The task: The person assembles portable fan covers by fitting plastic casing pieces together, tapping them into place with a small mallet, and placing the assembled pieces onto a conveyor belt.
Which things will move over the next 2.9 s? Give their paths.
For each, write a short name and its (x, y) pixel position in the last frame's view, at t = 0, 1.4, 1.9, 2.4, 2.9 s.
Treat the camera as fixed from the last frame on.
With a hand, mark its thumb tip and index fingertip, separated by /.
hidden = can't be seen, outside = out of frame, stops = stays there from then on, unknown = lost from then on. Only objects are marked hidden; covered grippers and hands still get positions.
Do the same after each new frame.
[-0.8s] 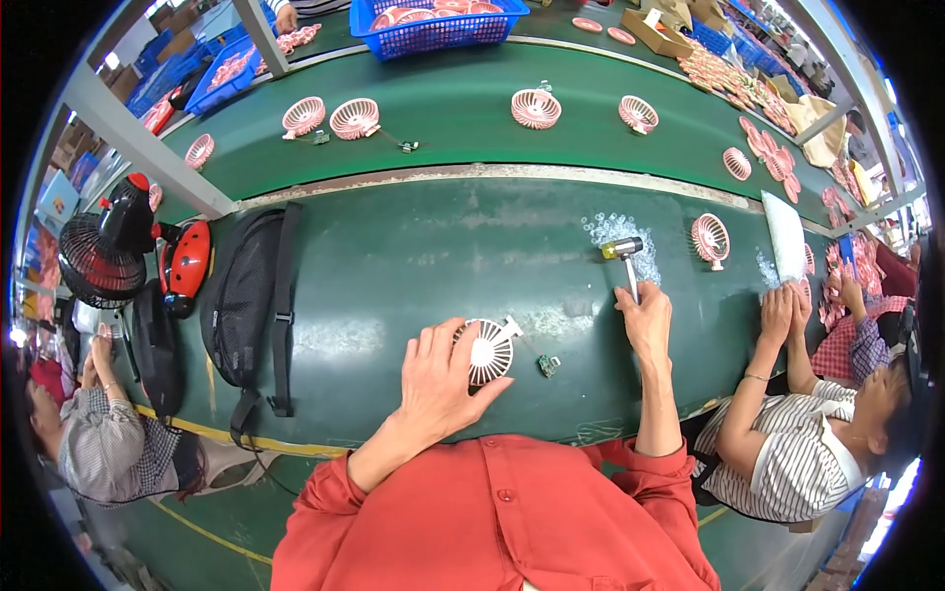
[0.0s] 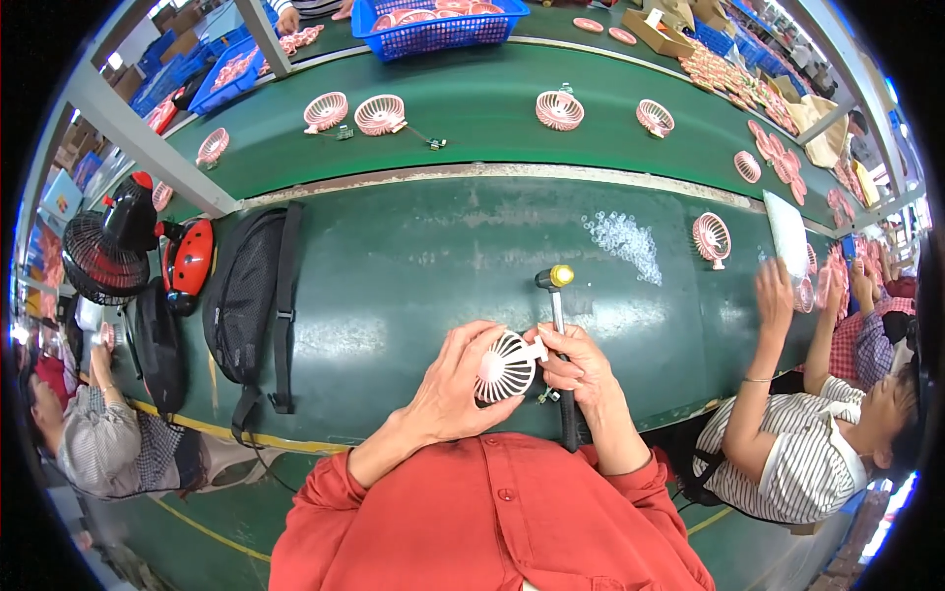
small mallet with yellow tip: (558, 316) (609, 291) (619, 327) (566, 277) (566, 294)
pink fan cover with wired circuit board: (503, 366) (497, 206) (539, 94) stops
pink fan cover with wired circuit board: (380, 114) (380, 114) (428, 104) (494, 267) (496, 306)
left hand: (511, 396)/(503, 328) (511, 230)/(500, 205) (446, 150)/(441, 119) (479, 315)/(492, 299) (493, 321)/(513, 318)
right hand: (544, 329)/(529, 339) (580, 299)/(585, 309) (592, 320)/(591, 302) (547, 284)/(540, 290) (541, 303)/(534, 299)

